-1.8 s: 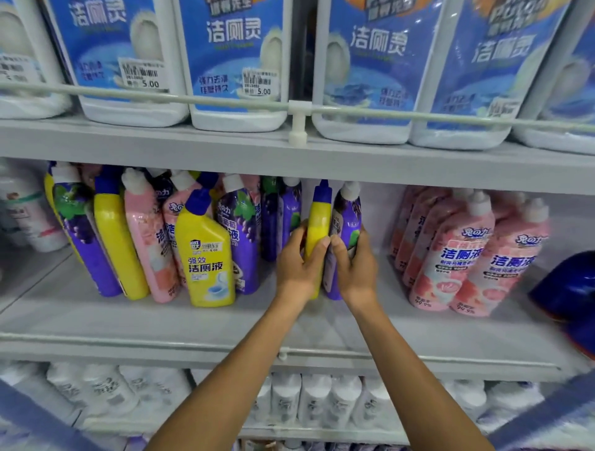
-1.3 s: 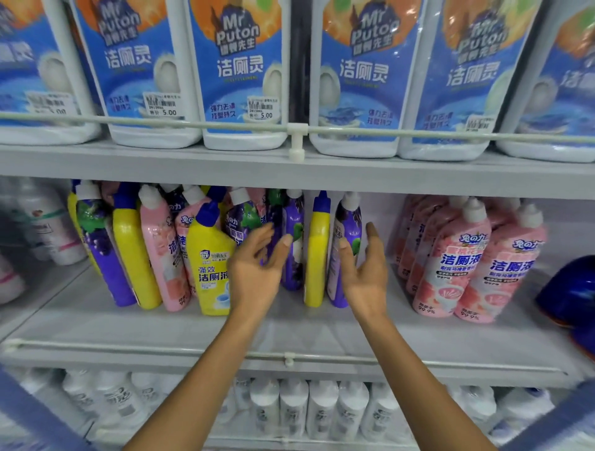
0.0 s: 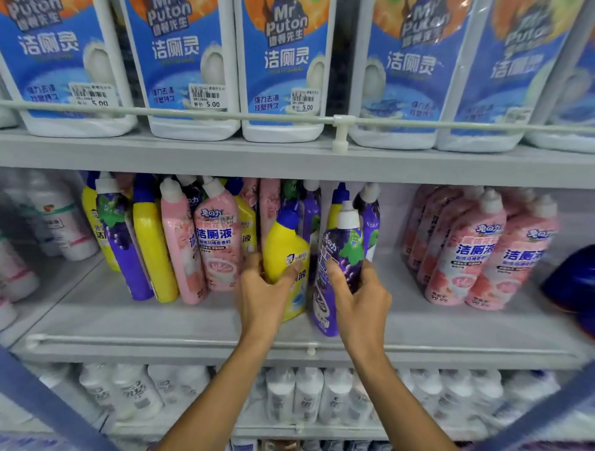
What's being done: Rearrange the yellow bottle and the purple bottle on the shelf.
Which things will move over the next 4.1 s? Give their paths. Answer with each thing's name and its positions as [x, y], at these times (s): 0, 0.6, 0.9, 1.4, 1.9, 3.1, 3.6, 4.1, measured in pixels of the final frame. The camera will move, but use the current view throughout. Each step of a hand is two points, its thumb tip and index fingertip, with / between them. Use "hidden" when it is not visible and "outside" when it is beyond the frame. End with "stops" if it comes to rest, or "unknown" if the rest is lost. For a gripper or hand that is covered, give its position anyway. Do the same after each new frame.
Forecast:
yellow bottle with blue cap: [285, 262] [310, 247] [316, 242] [306, 238] [307, 253] stops
purple grape cleaner bottle: [337, 270] [365, 252] [359, 238] [354, 232] stops
pink cleaner bottle: [183, 245] [183, 245] [183, 245] [183, 245] [183, 245] [180, 228] [194, 239] [209, 246]
pink cleaner bottle: [218, 237] [218, 237] [218, 237] [218, 237] [218, 237] [216, 241] [239, 253] [256, 247]
left hand: [301, 258]/[276, 255] [321, 256]/[297, 254] [329, 252]/[305, 249] [322, 255]/[297, 250] [307, 247]/[282, 233] [189, 235]/[181, 230] [210, 261]/[195, 252] [231, 274]/[217, 261]
right hand: [329, 263]/[341, 272] [344, 263]/[356, 253] [340, 244]/[353, 234] [336, 239]/[349, 231] [346, 230]/[356, 221] [213, 224]/[234, 203] [227, 269]/[247, 258] [238, 272]/[254, 260]

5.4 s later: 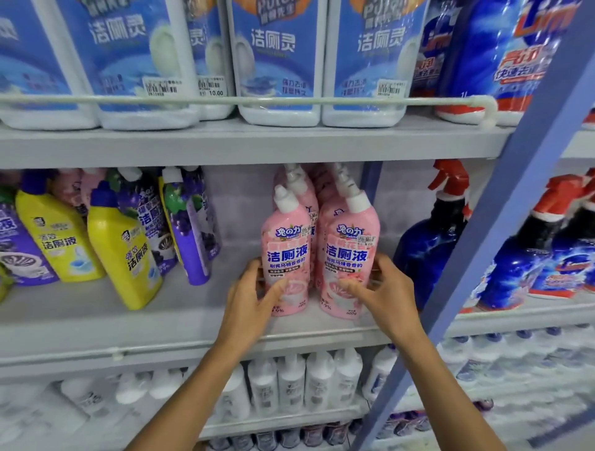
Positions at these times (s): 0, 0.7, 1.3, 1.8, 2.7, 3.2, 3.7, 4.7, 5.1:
yellow bottle with blue cap: [56, 231] [56, 231] [56, 231] [56, 231] [56, 231] [64, 238] [9, 267] [16, 254] [4, 254]
pink cleaner bottle: [91, 209] [91, 209] [91, 209] [91, 209] [91, 209] [87, 217] [110, 215] [83, 258] [92, 265]
left hand: [284, 280]/[275, 264] [298, 279]/[290, 257] [295, 275]/[293, 259] [235, 276]/[221, 258] outside [24, 208]/[25, 203] outside outside outside
right hand: [339, 283]/[357, 258] [344, 270]/[352, 249] [344, 269]/[346, 256] [351, 282]/[355, 257] [19, 190]/[24, 184] [60, 185]/[79, 169] [83, 203]/[112, 192] [40, 268]/[75, 251] [44, 274]/[84, 255]

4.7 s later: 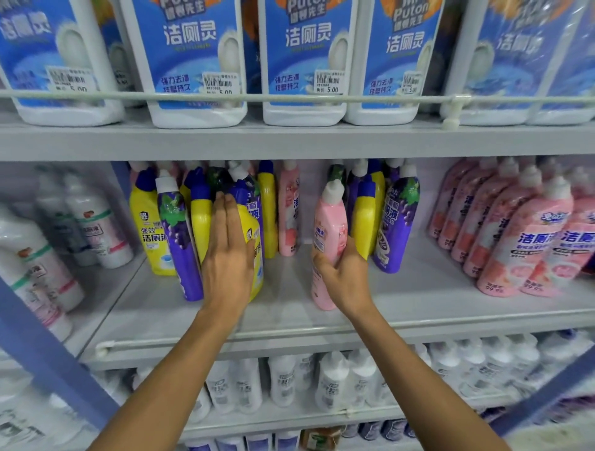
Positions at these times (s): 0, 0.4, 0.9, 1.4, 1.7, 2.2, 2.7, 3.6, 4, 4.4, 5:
yellow bottle with blue cap: [247, 242] [232, 249] stops
pink cleaner bottle: [329, 244] [341, 249] [338, 245] [339, 243] [341, 245] [388, 234] outside outside outside outside [591, 253]
pink cleaner bottle: [288, 209] [288, 209] [299, 207] [293, 219] [287, 234] [328, 237] [530, 239] [546, 256] [537, 254] [542, 253] [550, 253]
left hand: [252, 239]/[226, 198] [297, 213]/[275, 177] [313, 191]/[295, 187] [305, 217]/[290, 213] [309, 237]/[288, 231] [348, 252]/[342, 233] [554, 260]/[521, 231] [567, 275]/[536, 253] [555, 279]/[531, 256] [559, 276]/[532, 249] [543, 229]/[534, 228]
right hand: [315, 250]/[332, 236] [327, 255]/[344, 240] [329, 255]/[345, 237] [327, 256]/[344, 238] [322, 262]/[340, 246] [361, 262]/[378, 245] [570, 258]/[589, 253] outside [580, 275]/outside outside outside/[573, 224]

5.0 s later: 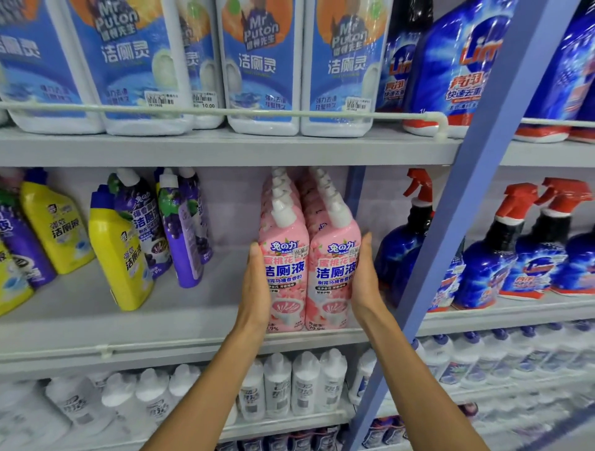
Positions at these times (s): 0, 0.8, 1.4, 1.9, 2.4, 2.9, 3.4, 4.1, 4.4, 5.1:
yellow bottle with blue cap: [9, 279] [9, 279] [9, 279] [9, 279] [9, 279] [9, 279] [9, 279] [9, 279] [9, 279] outside
pink cleaner bottle: [333, 268] [333, 268] [333, 268] [333, 268] [334, 269] [333, 267] [333, 266] [313, 272] [313, 272] hidden
left hand: [256, 244]/[281, 242] [261, 193]/[286, 208] [270, 171]/[279, 193] [239, 198]/[249, 194] [307, 274]/[261, 230] [302, 276]/[262, 242] [296, 282]/[272, 258] [38, 307]/[55, 282] outside outside
right hand: [363, 235]/[335, 238] [342, 187]/[330, 194] [347, 175]/[337, 179] [364, 209]/[341, 214] [322, 260]/[351, 229] [320, 266]/[349, 241] [324, 277]/[345, 252] [197, 331]/[233, 303] [31, 303]/[82, 281] outside

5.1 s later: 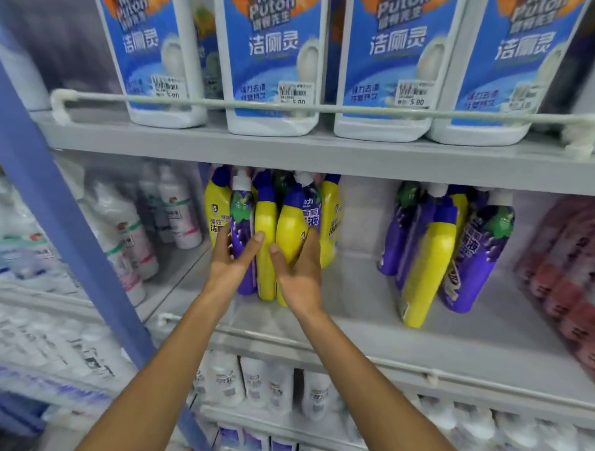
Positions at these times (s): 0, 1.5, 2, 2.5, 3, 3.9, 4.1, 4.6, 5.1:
yellow bottle with blue cap: [290, 240] [388, 259] stops
purple grape cleaner bottle: [242, 232] [303, 224] stops
yellow bottle with blue cap: [265, 237] [364, 236] stops
purple grape cleaner bottle: [310, 206] [306, 227] [273, 242] [202, 243] [207, 243] [308, 233] [313, 231] stops
pink cleaner bottle: hidden hidden [298, 215] [298, 215] [309, 208] [335, 266] stops
yellow bottle with blue cap: hidden [229, 216] [229, 216] [229, 216] [229, 216] [229, 216] [244, 217] [261, 230] [292, 213]
left hand: [262, 235]/[246, 225] [309, 226]/[295, 194] [280, 236]/[272, 222] [209, 235]/[198, 224] [214, 237]/[202, 229] [320, 228]/[303, 220] [290, 201]/[267, 187] [276, 213]/[269, 205] [297, 223]/[297, 232]
right hand: [273, 243]/[313, 225] [363, 251]/[399, 238] [365, 255]/[392, 240] [293, 174]/[302, 165] [293, 210]/[314, 218] [322, 276]/[338, 264] [321, 275]/[337, 263] [320, 277]/[338, 267] [320, 276]/[338, 262]

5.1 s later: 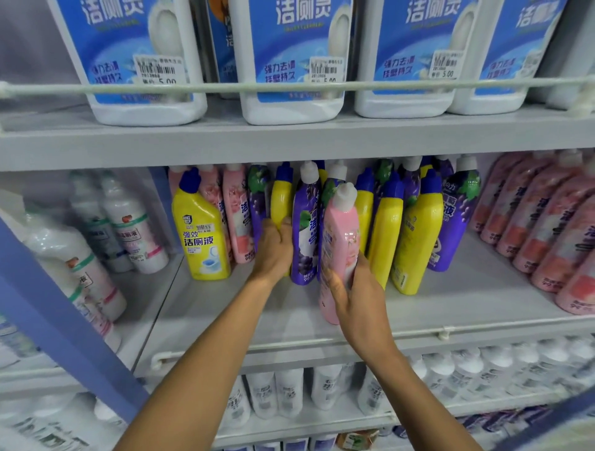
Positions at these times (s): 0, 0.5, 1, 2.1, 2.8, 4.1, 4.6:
pink cleaner bottle: [339, 253] [339, 251] [339, 251] [429, 229] [540, 234] [504, 225] [500, 213]
pink cleaner bottle: [238, 214] [238, 209] [246, 204] [371, 235] [504, 226] [494, 197] [487, 189]
left hand: [285, 219]/[285, 228] [249, 181]/[234, 176] [256, 207]/[234, 200] [379, 263]/[371, 233] [516, 247]/[500, 223] [529, 251]/[473, 216] [520, 226]/[463, 212]
right hand: [330, 267]/[342, 250] [331, 266]/[344, 247] [330, 266]/[345, 246] [409, 263]/[425, 247] [528, 263]/[545, 257] [513, 279]/[525, 259] [515, 254]/[514, 251]

